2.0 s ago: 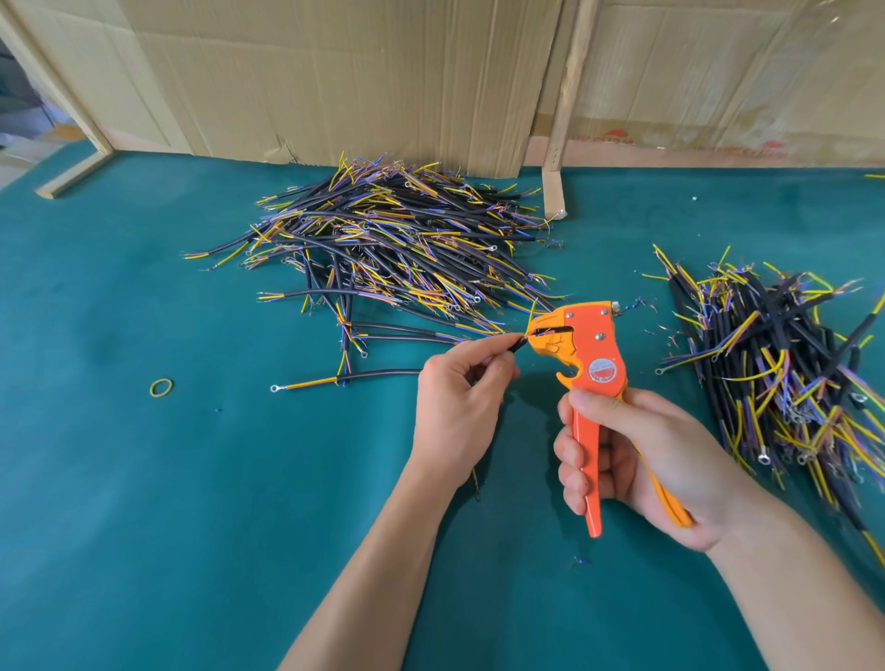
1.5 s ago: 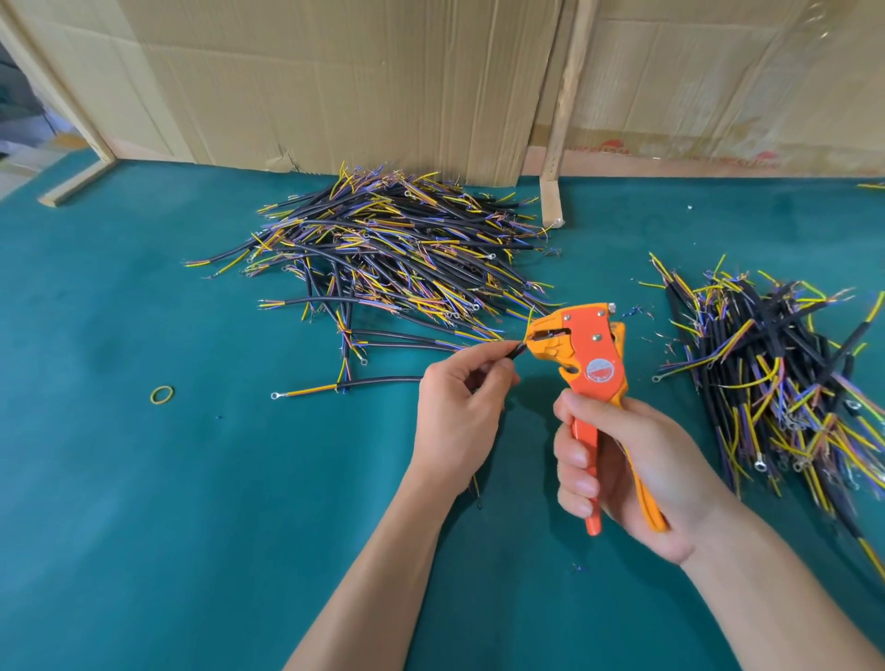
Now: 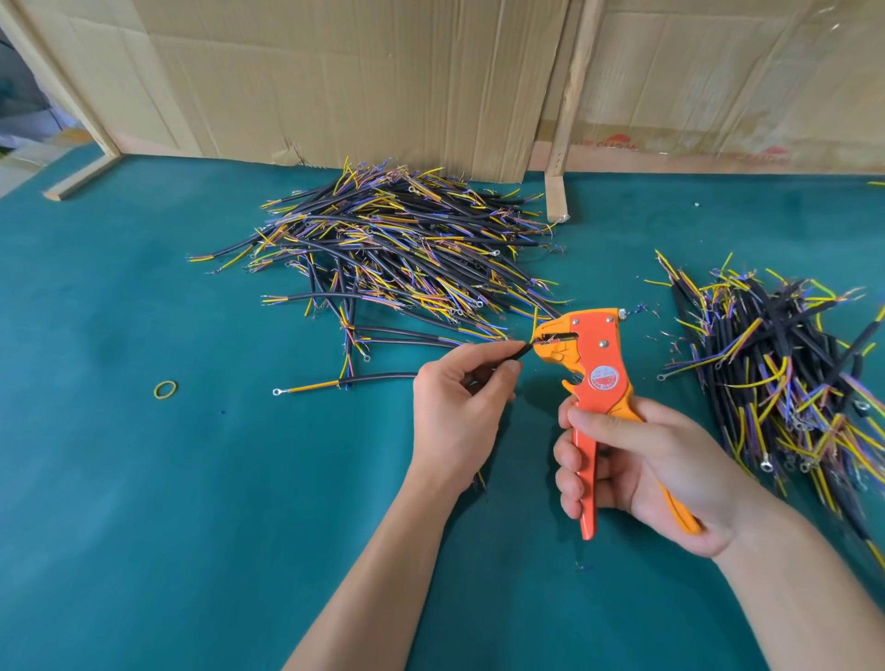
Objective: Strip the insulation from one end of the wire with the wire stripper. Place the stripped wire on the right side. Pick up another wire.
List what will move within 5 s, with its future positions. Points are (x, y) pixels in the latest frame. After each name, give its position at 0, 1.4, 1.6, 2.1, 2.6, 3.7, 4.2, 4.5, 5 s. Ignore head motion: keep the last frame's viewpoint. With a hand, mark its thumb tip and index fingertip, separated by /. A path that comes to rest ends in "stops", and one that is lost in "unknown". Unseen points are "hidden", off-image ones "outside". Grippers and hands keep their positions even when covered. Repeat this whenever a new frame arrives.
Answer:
orange wire stripper: (599, 394) (601, 396) (605, 387) (641, 371) (637, 371) (622, 370) (617, 373) (641, 365) (689, 351)
black sleeved wire with colored ends: hidden hidden hidden hidden hidden (548, 431) (538, 431) (500, 352) (543, 317)
left hand: (509, 365)/(524, 348) (505, 365)/(523, 348) (507, 367)/(524, 350) (514, 349)/(526, 332) (658, 267)/(647, 252) (558, 350)/(548, 348) (527, 342)/(531, 356) (447, 280)/(450, 299) (508, 337)/(435, 273)
right hand: (558, 422)/(555, 412) (559, 424)/(584, 437) (568, 407)/(604, 436) (612, 390)/(575, 375) (613, 393)/(578, 377) (605, 398)/(555, 384) (600, 400)/(553, 391) unknown

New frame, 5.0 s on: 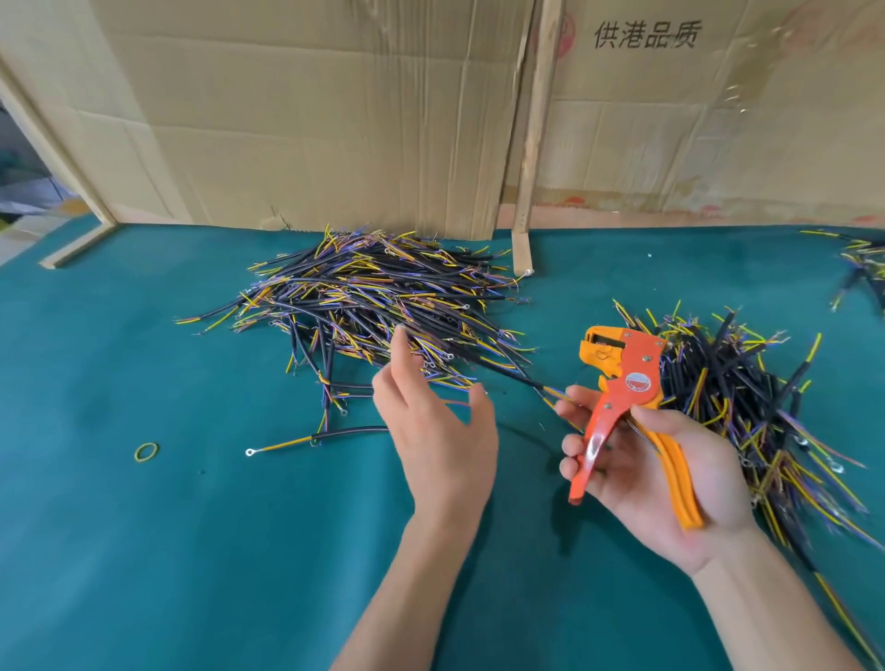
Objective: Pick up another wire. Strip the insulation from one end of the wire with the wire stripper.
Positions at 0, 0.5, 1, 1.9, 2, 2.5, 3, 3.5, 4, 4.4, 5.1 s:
orange wire stripper: (629, 398) (627, 332) (592, 317) (579, 319) (577, 317) (566, 322) (555, 323) (561, 321) (558, 336) stops
black sleeved wire with colored ends: (501, 371) (553, 395) (531, 365) (517, 366) (518, 363) (514, 366) (509, 358) (510, 358) (506, 361) (513, 368) (512, 367)
left hand: (474, 388)/(402, 333) (541, 363)/(561, 356) (518, 328)/(532, 323) (503, 325)/(520, 319) (506, 324)/(521, 319) (507, 307)/(520, 318) (505, 303)/(513, 302) (496, 297)/(501, 303) (493, 316)/(499, 285) (507, 328)/(506, 320) (503, 322)/(505, 318)
right hand: (625, 414)/(562, 400) (615, 340)/(555, 334) (574, 319)/(542, 312) (556, 324)/(531, 308) (553, 326)/(528, 310) (538, 334)/(517, 316) (523, 337)/(506, 327) (537, 327)/(508, 317) (551, 370)/(515, 346) (548, 353)/(514, 355) (540, 351)/(511, 357)

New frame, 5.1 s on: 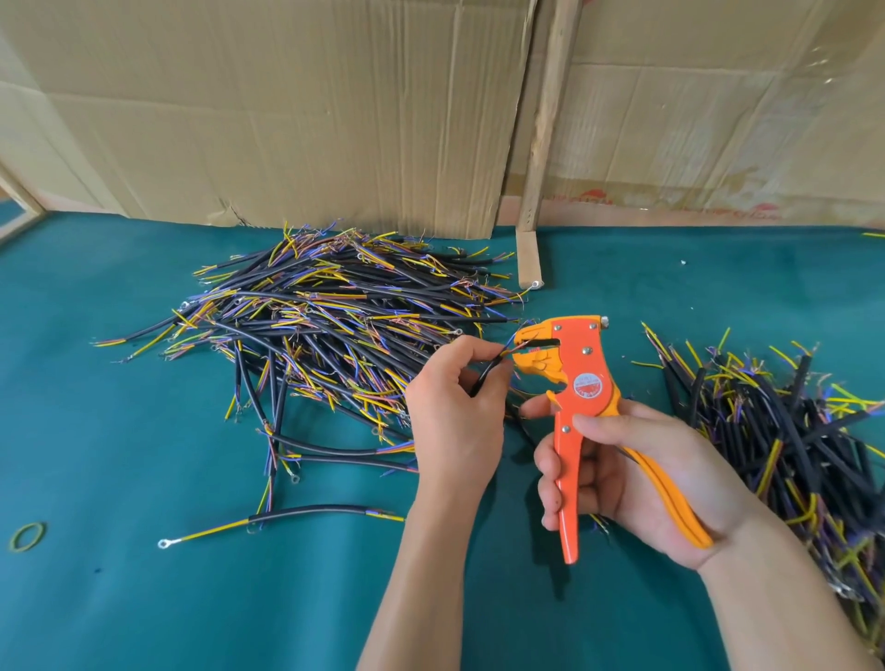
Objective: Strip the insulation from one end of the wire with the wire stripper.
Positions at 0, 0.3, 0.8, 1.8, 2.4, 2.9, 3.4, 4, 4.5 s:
orange wire stripper: (584, 404) (578, 405) (581, 404) (582, 394) (630, 372) (591, 401) (594, 408) (600, 407) (601, 406)
left hand: (505, 361)/(507, 358) (503, 364)/(507, 358) (503, 367)/(506, 361) (506, 366)/(511, 353) (502, 358)/(511, 353) (502, 354)/(516, 360) (504, 361)/(513, 375) stops
right hand: (557, 420)/(515, 415) (552, 415)/(518, 429) (552, 412)/(529, 434) (537, 406)/(560, 441) (606, 385)/(563, 355) (564, 410)/(521, 395) (559, 444)/(525, 419) (566, 431)/(529, 426) (567, 432)/(533, 429)

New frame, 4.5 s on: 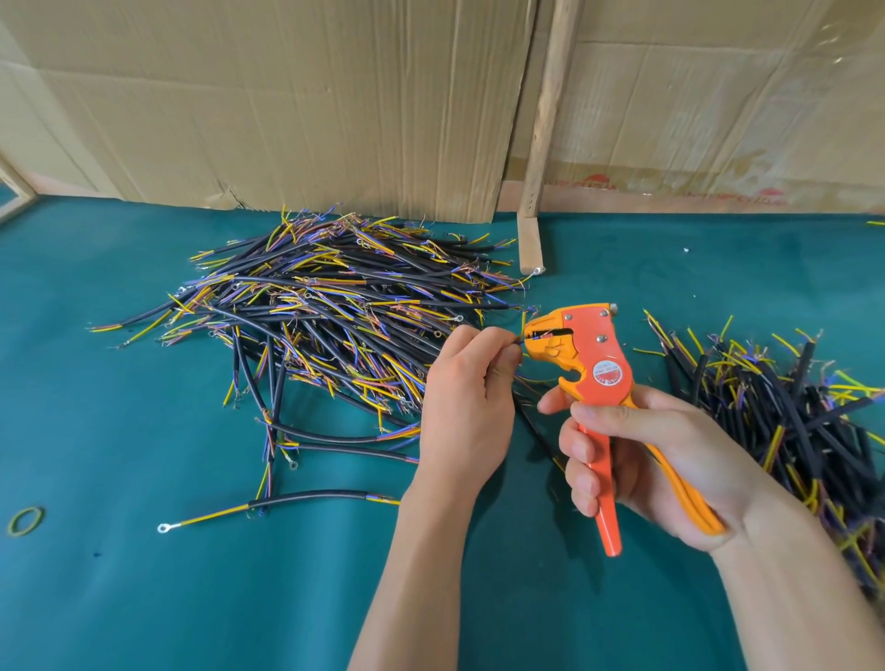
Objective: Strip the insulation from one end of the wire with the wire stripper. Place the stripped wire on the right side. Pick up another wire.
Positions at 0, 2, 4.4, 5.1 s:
orange wire stripper: (604, 392) (585, 385) hidden hidden
left hand: (506, 344)/(515, 357) (543, 252)/(533, 251) (542, 391)/(539, 389) (556, 408)/(535, 406)
right hand: (570, 417)/(535, 414) (556, 399)/(523, 379) unknown

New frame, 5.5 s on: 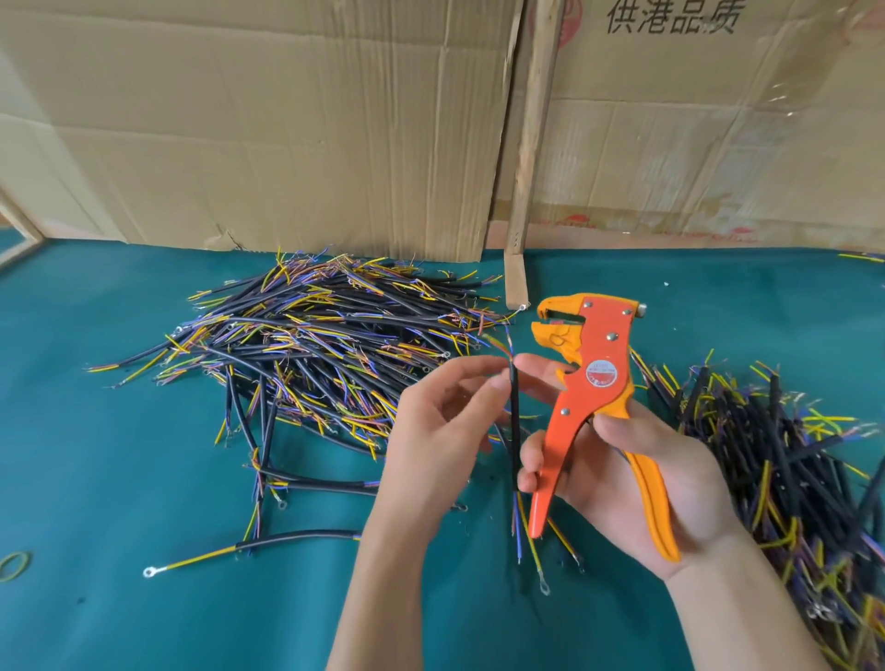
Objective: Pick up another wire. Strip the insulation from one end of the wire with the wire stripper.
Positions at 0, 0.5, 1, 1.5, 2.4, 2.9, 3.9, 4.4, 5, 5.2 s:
orange wire stripper: hidden (549, 411) (551, 423) (534, 439) (539, 442) (540, 440) stops
black sleeved wire with colored ends: (514, 443) (439, 464) (402, 472) (391, 476) (388, 475) (387, 475) (416, 412) stops
left hand: (504, 382)/(512, 373) (426, 363)/(450, 375) (441, 379)/(453, 380) (451, 391)/(455, 398) (453, 396)/(466, 390) (452, 400)/(464, 384) (454, 390)/(458, 395) stops

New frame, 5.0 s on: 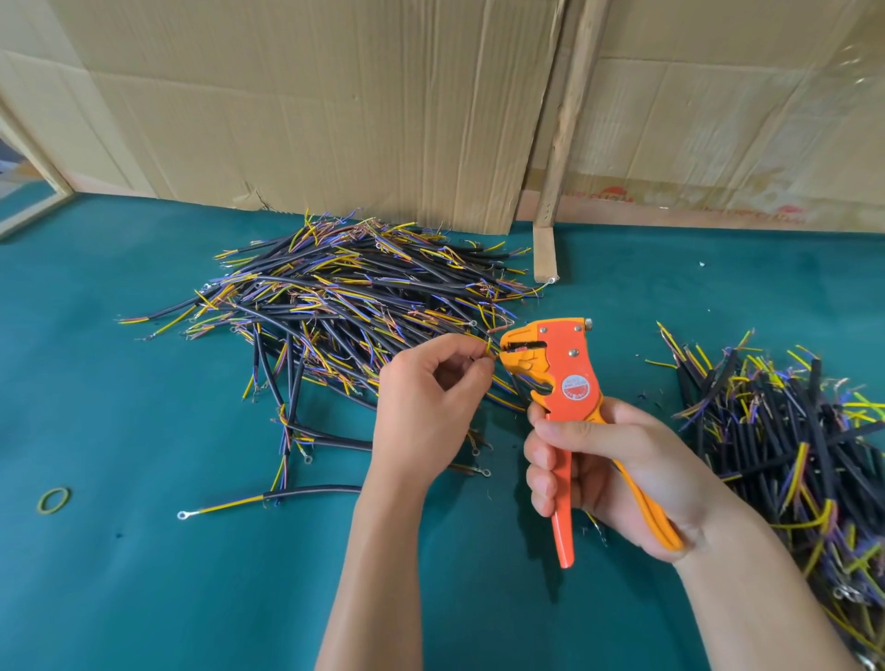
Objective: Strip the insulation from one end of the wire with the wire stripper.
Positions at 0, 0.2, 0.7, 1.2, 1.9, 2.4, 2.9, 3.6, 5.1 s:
orange wire stripper: (573, 405) (576, 404) (585, 394) (576, 400) (584, 400) (578, 391) (588, 385) (560, 399) (562, 403)
black sleeved wire with colored ends: (445, 378) (444, 378) (451, 378) (445, 375) (447, 376) (447, 375) (440, 370) (430, 369) (439, 376)
left hand: (485, 361)/(491, 366) (483, 361)/(487, 367) (491, 362)/(497, 366) (481, 355)/(486, 364) (484, 359)/(491, 364) (480, 357)/(486, 364) (474, 344)/(478, 355) (469, 339)/(474, 347) (478, 358)/(489, 364)
right hand: (531, 434)/(526, 426) (532, 430)/(530, 428) (525, 415)/(550, 422) (546, 443)/(526, 416) (533, 425)/(539, 423) (535, 425)/(527, 408) (566, 396)/(533, 350) (522, 462)/(499, 441) (515, 447)/(526, 451)

